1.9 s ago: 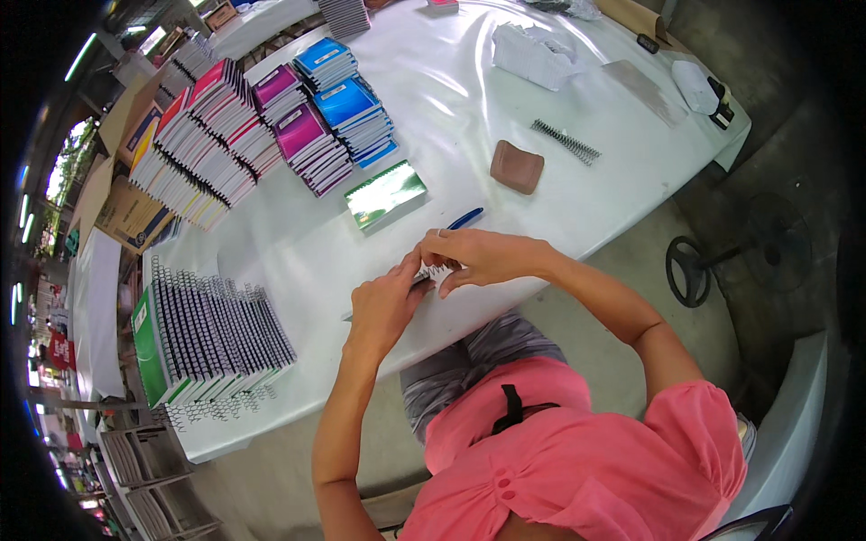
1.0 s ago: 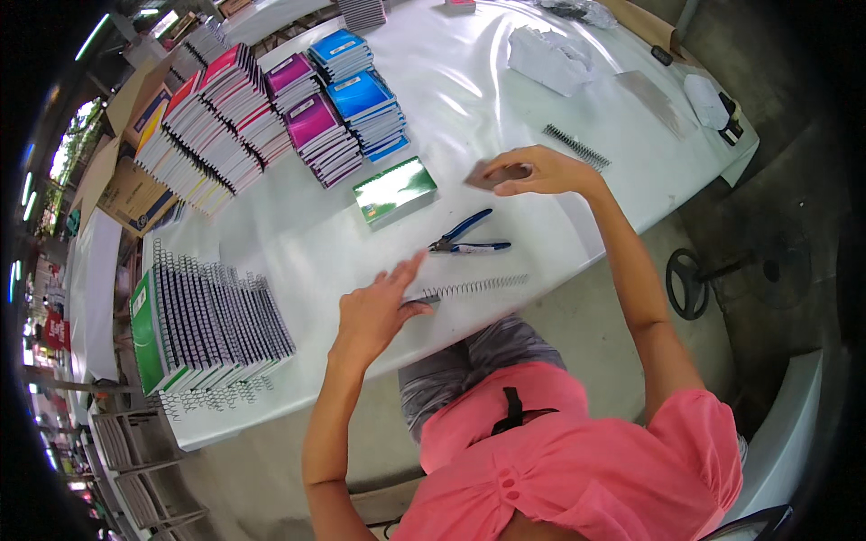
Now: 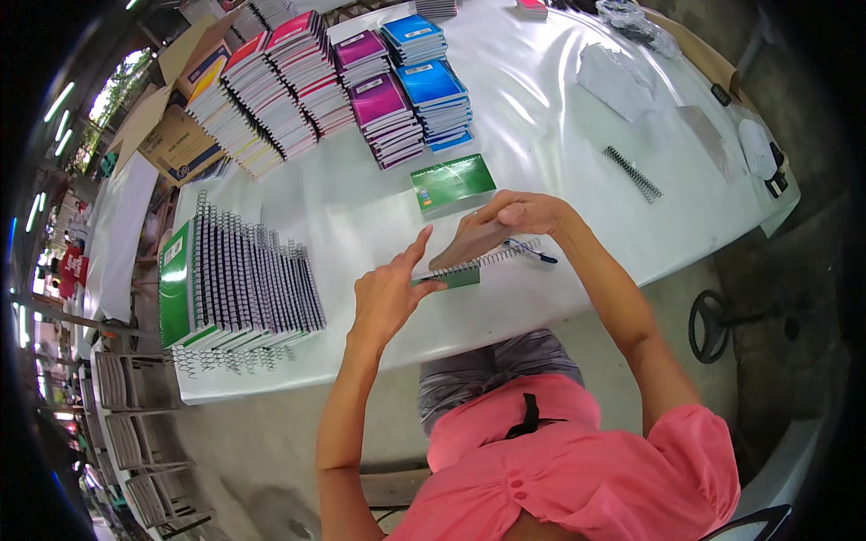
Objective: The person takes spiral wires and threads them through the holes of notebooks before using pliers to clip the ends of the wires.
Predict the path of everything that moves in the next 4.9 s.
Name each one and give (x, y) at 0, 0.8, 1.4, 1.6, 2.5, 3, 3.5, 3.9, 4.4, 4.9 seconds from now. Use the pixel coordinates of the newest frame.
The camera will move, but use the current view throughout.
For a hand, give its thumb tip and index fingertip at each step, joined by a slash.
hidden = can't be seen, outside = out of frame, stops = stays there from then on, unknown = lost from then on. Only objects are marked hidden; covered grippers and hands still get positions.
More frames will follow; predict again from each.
brown rubbing pad: (471, 243) (438, 264) (422, 272) (437, 255) (595, 212) stops
blue-handled pliers: (525, 250) (525, 250) (525, 250) (525, 250) (499, 250) (439, 303) (460, 256) (480, 241) stops
green notebook: (444, 279) (440, 283) (446, 280) (448, 276) (424, 267) (419, 266) (341, 253) (157, 245) (181, 274) (184, 267)
black spiral wire: (487, 260) (472, 271) (460, 269) (450, 262) (420, 262) (422, 257) (369, 252) (159, 248) (205, 261) (207, 255)
left hand: (444, 290)/(428, 227) (430, 286)/(387, 233) (427, 287)/(381, 239) (425, 288)/(390, 243) (413, 290)/(398, 262) (420, 289)/(406, 255) (336, 305)/(329, 252) (166, 284)/(137, 240) (186, 288)/(170, 255) (178, 292)/(174, 266)
right hand: (486, 231)/(461, 240) (455, 254)/(441, 251) (442, 261)/(429, 258) (456, 256)/(443, 249) (503, 275)/(489, 248) (455, 323)/(439, 303) (468, 262)/(456, 253) (403, 246)/(385, 221) (423, 239)/(412, 227) (467, 166)/(488, 154)

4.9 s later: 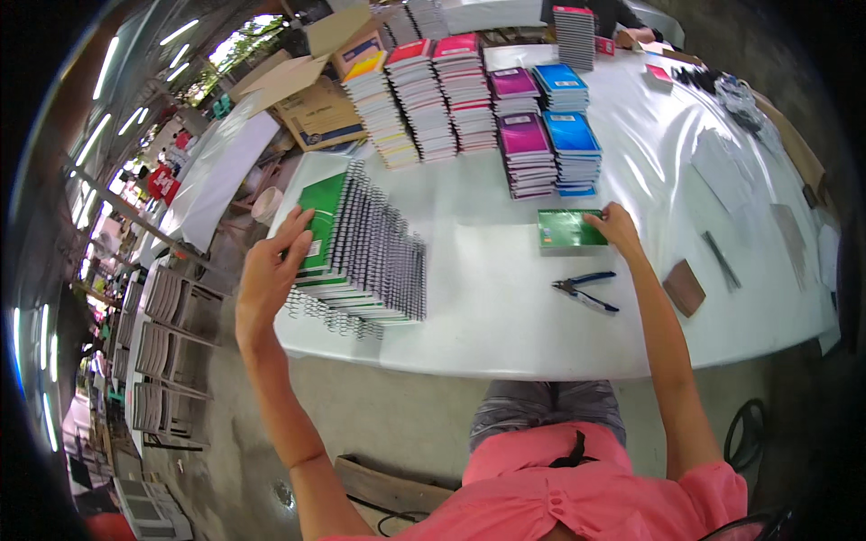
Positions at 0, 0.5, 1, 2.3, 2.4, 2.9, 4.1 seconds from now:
brown rubbing pad: (683, 288) (683, 288) (683, 288) (683, 288) (683, 288) (683, 288) (584, 294)
green notebook: (571, 227) (565, 235) (546, 316) (552, 316) (551, 316) (549, 316) (538, 318)
left hand: (307, 239)/(308, 216) (481, 295)/(440, 232) (549, 314)/(514, 257) (552, 309)/(559, 270) (553, 309)/(559, 271) (551, 309)/(562, 272) (537, 322)/(542, 269)
right hand: (584, 218)/(603, 212) (585, 234)/(596, 226) (541, 322)/(552, 302) (580, 305)/(575, 291) (579, 309)/(574, 294) (580, 312)/(578, 298) (589, 294)/(570, 287)

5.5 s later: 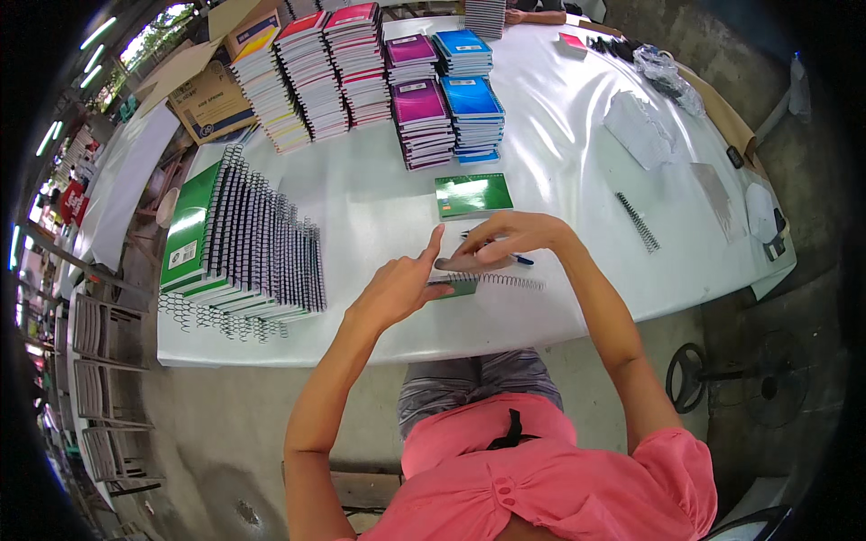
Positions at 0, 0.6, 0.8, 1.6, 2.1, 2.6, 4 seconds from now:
brown rubbing pad: (471, 262) (457, 266) (458, 272) (458, 239) (458, 239) (461, 238) (456, 264)
black spiral wire: (494, 280) (491, 286) (491, 286) (486, 264) (487, 265) (489, 271) (485, 281)
left hand: (446, 299)/(438, 231) (432, 297)/(422, 242) (434, 293)/(424, 239) (432, 284)/(436, 260) (431, 284)/(431, 258) (428, 279)/(438, 248) (432, 288)/(399, 226)
right hand: (476, 262)/(458, 257) (460, 266)/(454, 261) (462, 262)/(450, 257) (444, 279)/(440, 270) (452, 277)/(450, 266) (450, 281)/(451, 273) (470, 270)/(449, 262)

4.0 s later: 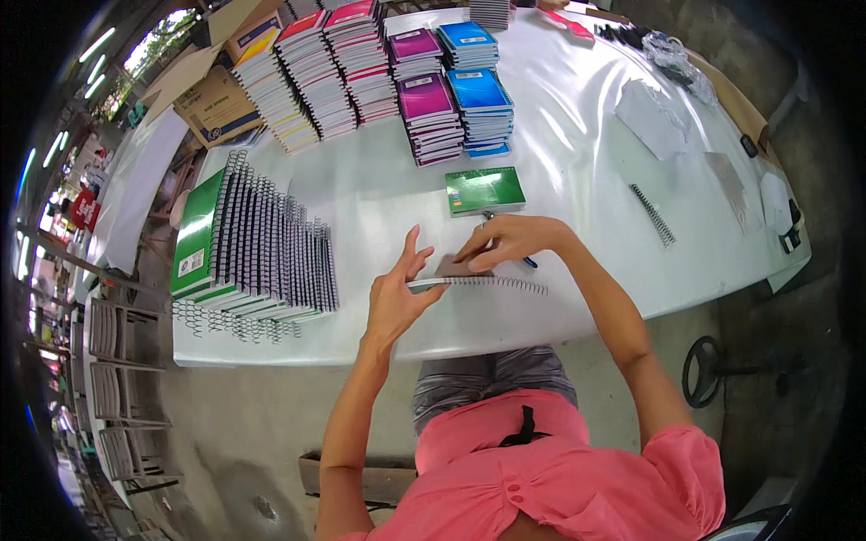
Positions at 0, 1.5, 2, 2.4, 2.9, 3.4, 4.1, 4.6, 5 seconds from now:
brown rubbing pad: (464, 266) (553, 208) (603, 240) stops
blue-handled pliers: (511, 241) (511, 241) (503, 232) (449, 287) (474, 269) (488, 249) stops
green notebook: (444, 283) (458, 276) (424, 246) (419, 241) (408, 234) (149, 203) (194, 235) stops
black spiral wire: (495, 281) (457, 266) (425, 244) (422, 240) (415, 242) (130, 199) (220, 226) (214, 220) (214, 220)
left hand: (443, 289)/(408, 227) (439, 289)/(430, 251) (423, 267)/(410, 236) (418, 267)/(402, 229) (399, 272)/(401, 223) (137, 251)/(124, 173) (186, 227)/(184, 201) (144, 232)/(102, 181) (400, 258)/(365, 200)
right hand: (480, 271)/(459, 263) (556, 232)/(551, 212) (508, 251)/(509, 222) (456, 305)/(445, 275) (476, 266)/(462, 266) (394, 242)/(387, 185) (319, 157)/(314, 142) (496, 200)/(523, 186) (504, 197)/(519, 183)

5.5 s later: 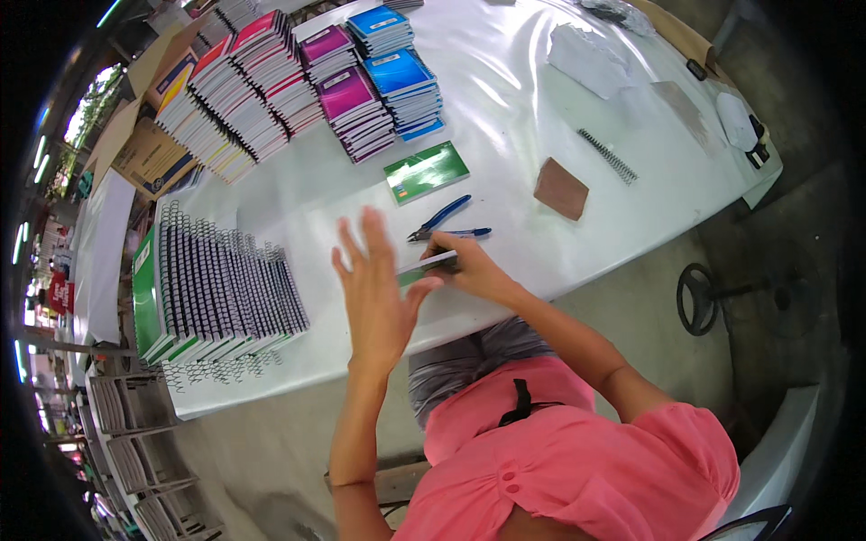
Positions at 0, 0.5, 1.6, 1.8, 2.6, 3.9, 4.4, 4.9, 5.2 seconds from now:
brown rubbing pad: (560, 188) (560, 188) (560, 188) (560, 188) (560, 188) (440, 262) (432, 258) (415, 251) (401, 259)
green notebook: (425, 268) (419, 270) (420, 267) (423, 265) (420, 263) (422, 281) (424, 279) (416, 283) (414, 283)
black spiral wire: hidden (602, 153) (486, 222) (479, 226) (480, 232) (482, 258) (460, 273) (447, 270) (438, 268)
left hand: (422, 270)/(380, 212) (444, 263)/(437, 229) (441, 254)/(428, 224) (444, 254)/(430, 225) (446, 253)/(437, 213) (428, 288)/(409, 217) (428, 291)/(411, 220) (407, 290)/(366, 220) (403, 287)/(357, 231)
right hand: (431, 278)/(427, 254) (574, 132)/(583, 134) (458, 229)/(449, 218) (453, 240)/(444, 230) (453, 242)/(451, 230) (464, 247)/(441, 244) (452, 261)/(436, 251) (436, 258)/(426, 246) (421, 238)/(407, 243)

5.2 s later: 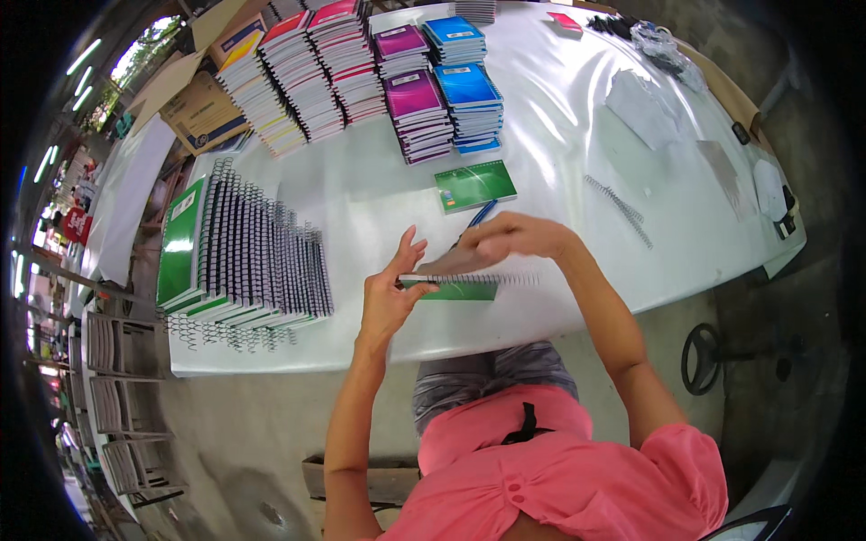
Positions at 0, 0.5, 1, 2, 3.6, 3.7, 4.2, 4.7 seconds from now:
brown rubbing pad: (457, 261) (444, 268) (556, 202) (584, 201) stops
blue-handled pliers: (478, 220) (478, 220) (478, 220) (449, 300) (494, 240) stops
green notebook: (453, 288) (457, 288) (450, 272) (428, 256) (183, 234) stops
green notebook: (475, 185) (475, 185) (475, 185) (475, 185) (483, 189) (485, 190) (454, 280) (478, 279)
black spiral wire: (482, 279) (467, 283) (450, 265) (430, 250) (205, 226) stops
left hand: (442, 289)/(410, 225) (442, 291)/(408, 230) (440, 283)/(440, 255) (425, 279)/(410, 243) (330, 310)/(320, 265) (384, 293)/(380, 247) (439, 289)/(432, 254) (483, 287)/(458, 227)
right hand: (474, 246)/(456, 249) (461, 276)/(445, 265) (556, 208)/(552, 190) (455, 315)/(446, 290) (480, 201)/(479, 167) (480, 199)/(478, 165) (473, 281)/(468, 262) (472, 292)/(476, 268)

